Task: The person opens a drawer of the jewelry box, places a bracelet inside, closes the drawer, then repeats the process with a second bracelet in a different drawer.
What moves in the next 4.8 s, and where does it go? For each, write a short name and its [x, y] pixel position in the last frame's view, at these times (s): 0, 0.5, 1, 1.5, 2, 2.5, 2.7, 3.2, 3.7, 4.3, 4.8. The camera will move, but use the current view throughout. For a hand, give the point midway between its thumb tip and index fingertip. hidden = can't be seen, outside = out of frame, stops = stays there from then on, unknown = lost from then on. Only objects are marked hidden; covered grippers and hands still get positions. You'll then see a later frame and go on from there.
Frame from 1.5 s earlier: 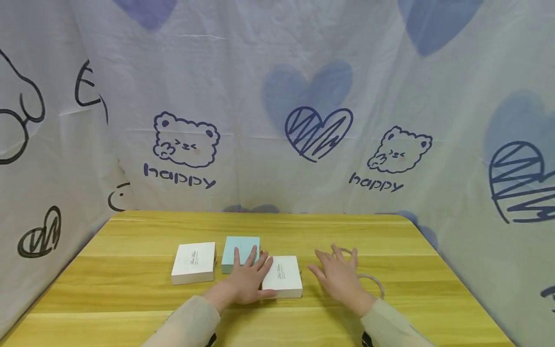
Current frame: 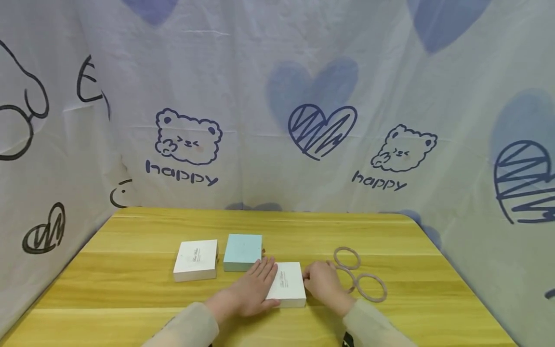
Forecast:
pale purple bracelet: [343, 280] [343, 280] [343, 280] [343, 280] [343, 280] [343, 280] [343, 280] [340, 279] [341, 279] [340, 276] [329, 274]
right hand: [302, 278] [311, 276] [318, 278] [319, 278] [322, 279] [334, 265] [337, 272] [333, 280] [334, 279] [334, 270] [326, 268]

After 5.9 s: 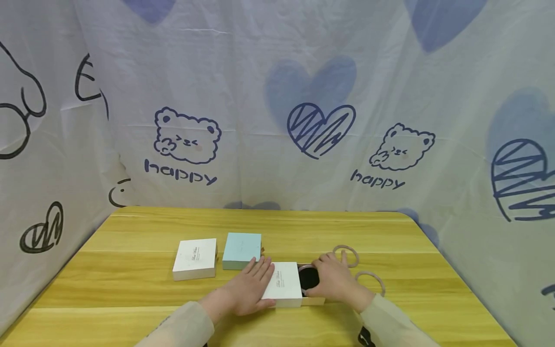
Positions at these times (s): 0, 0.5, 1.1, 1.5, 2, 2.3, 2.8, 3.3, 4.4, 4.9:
white jewelry box: hidden [288, 284] [288, 284] [288, 284] [287, 285] [286, 284] [288, 283] [293, 277] [301, 253] [302, 252]
right hand: [305, 274] [301, 277] [305, 269] [312, 278] [310, 279] [304, 280] [302, 280] [303, 275] [309, 252] [310, 248]

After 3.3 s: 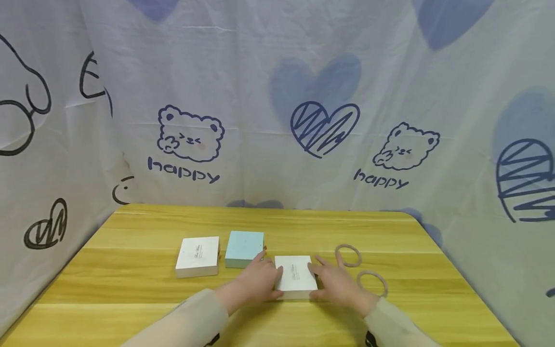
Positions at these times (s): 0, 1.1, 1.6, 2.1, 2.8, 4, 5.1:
white jewelry box: [296, 276] [304, 252] stops
light blue jewelry box: [245, 249] [245, 249] [245, 249] [251, 252] [258, 267] hidden [274, 285]
left hand: [280, 278] [289, 252] [273, 243] [244, 250] [248, 258] unknown
right hand: [305, 274] [311, 251] [313, 247] [317, 251] [320, 254] [300, 273] [295, 278]

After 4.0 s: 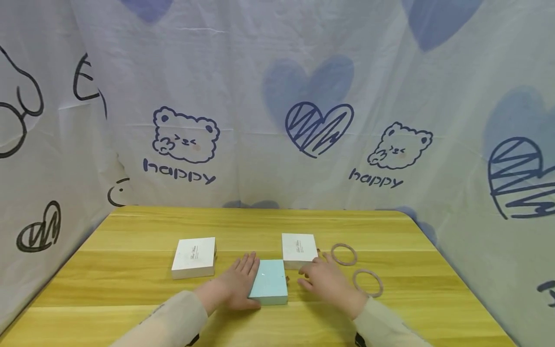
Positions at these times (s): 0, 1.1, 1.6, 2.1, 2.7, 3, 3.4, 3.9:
right hand: [296, 272] [291, 277] [300, 276] [311, 275] [322, 265] [344, 265] [357, 273] [359, 278]

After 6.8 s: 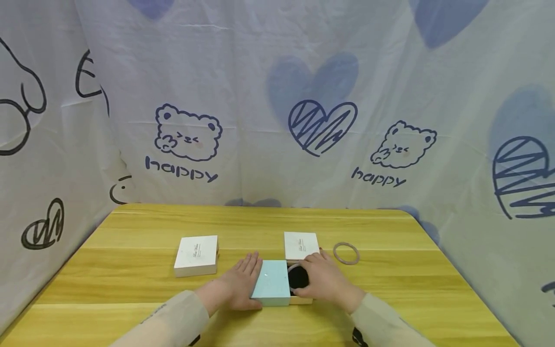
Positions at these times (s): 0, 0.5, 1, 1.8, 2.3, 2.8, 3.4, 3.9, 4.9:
light blue jewelry box: hidden hidden hidden [276, 283] [275, 283] [274, 282] [271, 283] [269, 282] [261, 260]
right hand: [293, 274] [290, 274] [290, 274] [299, 269] [301, 277] [297, 280] [288, 283] [281, 284] [311, 267]

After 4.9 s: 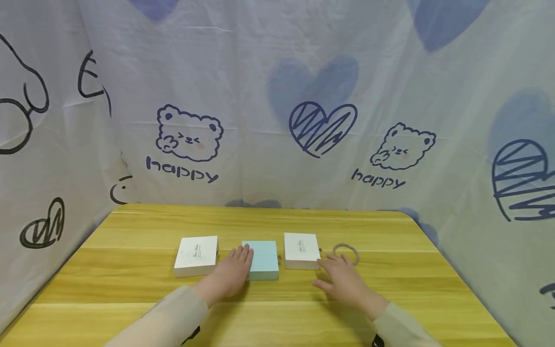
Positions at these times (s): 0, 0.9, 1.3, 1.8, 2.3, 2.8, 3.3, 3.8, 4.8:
light blue jewelry box: [261, 260] [262, 244] stops
white jewelry box: [196, 256] [196, 256] [196, 256] [200, 255] [206, 266] [220, 275] [239, 282] [260, 284] [279, 283]
left hand: [250, 257] [250, 243] [233, 244] [205, 251] [209, 259] [219, 268] [238, 277] [257, 280] [272, 277]
right hand: [311, 267] [324, 267] [324, 267] [324, 269] [325, 269] [322, 268] [323, 270] [320, 269] [315, 268]

